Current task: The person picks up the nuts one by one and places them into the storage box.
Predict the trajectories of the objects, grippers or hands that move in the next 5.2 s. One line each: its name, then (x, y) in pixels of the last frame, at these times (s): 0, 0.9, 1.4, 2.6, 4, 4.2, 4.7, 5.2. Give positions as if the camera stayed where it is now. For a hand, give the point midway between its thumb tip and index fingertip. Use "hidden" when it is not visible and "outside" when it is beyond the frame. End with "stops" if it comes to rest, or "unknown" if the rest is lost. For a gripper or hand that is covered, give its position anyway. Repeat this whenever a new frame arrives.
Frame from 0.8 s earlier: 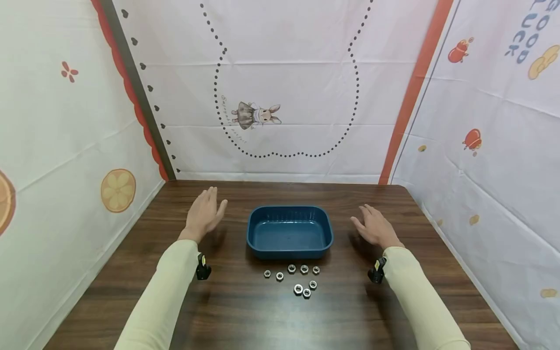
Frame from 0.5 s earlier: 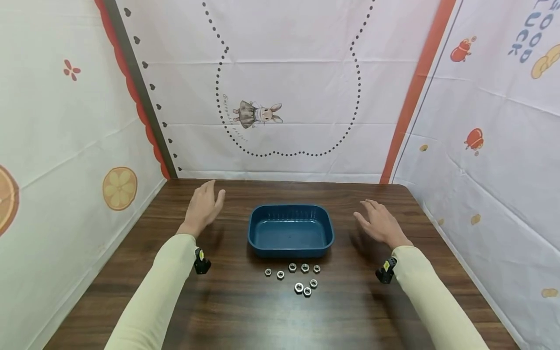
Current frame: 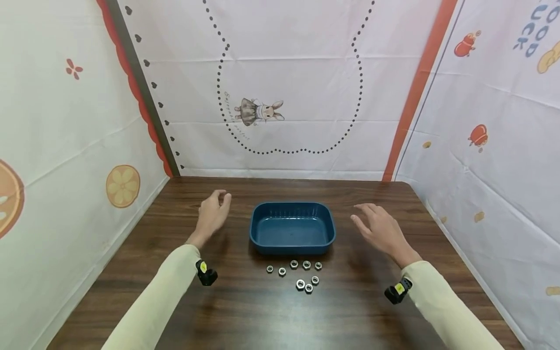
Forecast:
silver hex nut: (315, 280) (315, 280) (314, 279) (330, 240) (271, 211) (270, 214) (269, 219) (271, 219)
left hand: (223, 192) (249, 219) stops
right hand: (351, 212) (319, 274) (311, 284) (326, 244) (268, 213) (266, 216) stops

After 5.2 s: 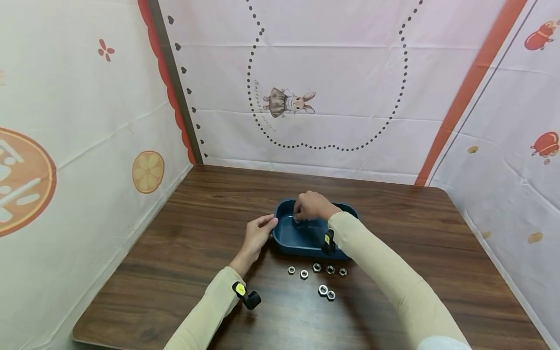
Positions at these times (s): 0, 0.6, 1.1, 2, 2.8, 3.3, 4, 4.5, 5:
silver hex nut: (343, 271) (343, 271) (343, 271) (344, 271) (351, 267) (352, 239) (322, 210) (312, 208) (308, 212)
right hand: (291, 218) (331, 205) (347, 242) (340, 276) (348, 271) (349, 242) (317, 212) (307, 211) (304, 214)

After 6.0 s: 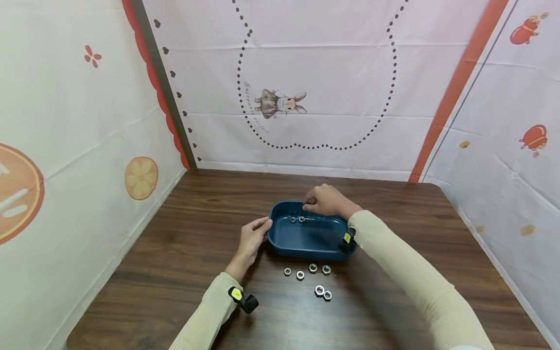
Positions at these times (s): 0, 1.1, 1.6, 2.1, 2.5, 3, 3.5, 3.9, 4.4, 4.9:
silver hex nut: (327, 296) (327, 296) (329, 294) (331, 293) (334, 291) (342, 265) (327, 226) (308, 210) (289, 214) (285, 223)
right hand: (300, 207) (329, 278) (325, 297) (328, 298) (331, 295) (338, 269) (323, 229) (304, 212) (285, 215) (281, 224)

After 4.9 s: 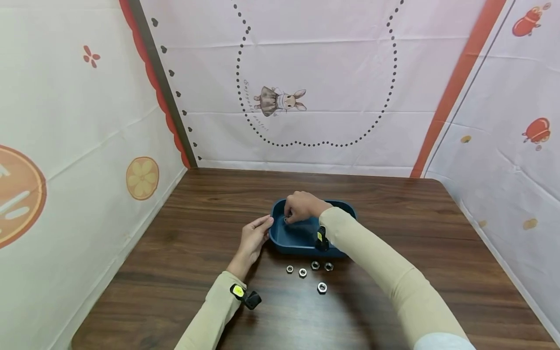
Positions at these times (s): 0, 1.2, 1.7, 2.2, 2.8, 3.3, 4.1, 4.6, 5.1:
large silver hex nut: (322, 288) (322, 288) (322, 288) (322, 288) (323, 288) (325, 286) (330, 250) (319, 219) (306, 209)
right hand: (282, 222) (324, 238) (330, 277) (320, 287) (318, 293) (322, 291) (326, 254) (314, 222) (302, 212)

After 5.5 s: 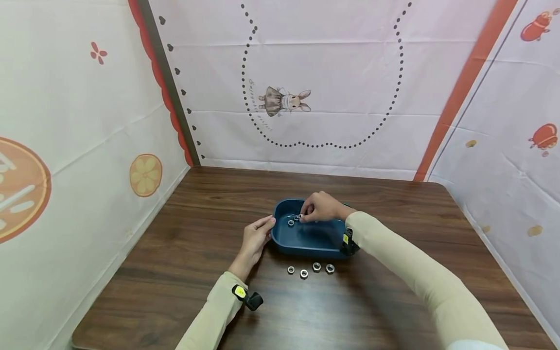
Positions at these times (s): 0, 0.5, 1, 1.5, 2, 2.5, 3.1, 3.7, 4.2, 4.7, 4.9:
large silver hex nut: (302, 216) (300, 222) (303, 232) stops
silver hex nut: (330, 268) (330, 268) (330, 268) (330, 268) (330, 268) (330, 268) (331, 267) (333, 269) (334, 267) (334, 231) (327, 223)
right hand: (298, 219) (297, 224) (297, 217) (319, 215) (333, 253) (335, 274) (326, 270) (329, 273) (329, 271) (329, 234) (322, 225)

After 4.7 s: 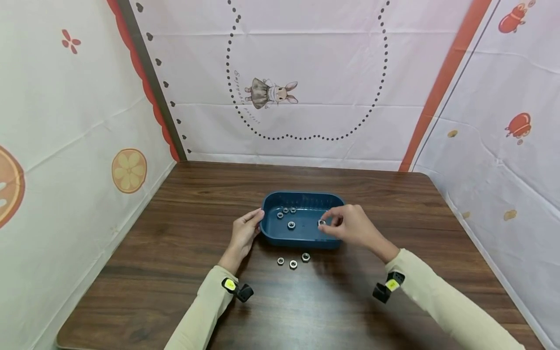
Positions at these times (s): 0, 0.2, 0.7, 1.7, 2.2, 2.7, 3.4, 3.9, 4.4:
silver hex nut: (322, 223) (315, 215) (305, 203) (300, 215) stops
right hand: (317, 226) (310, 217) (299, 205) (295, 217) (295, 207) (315, 231) (302, 261) stops

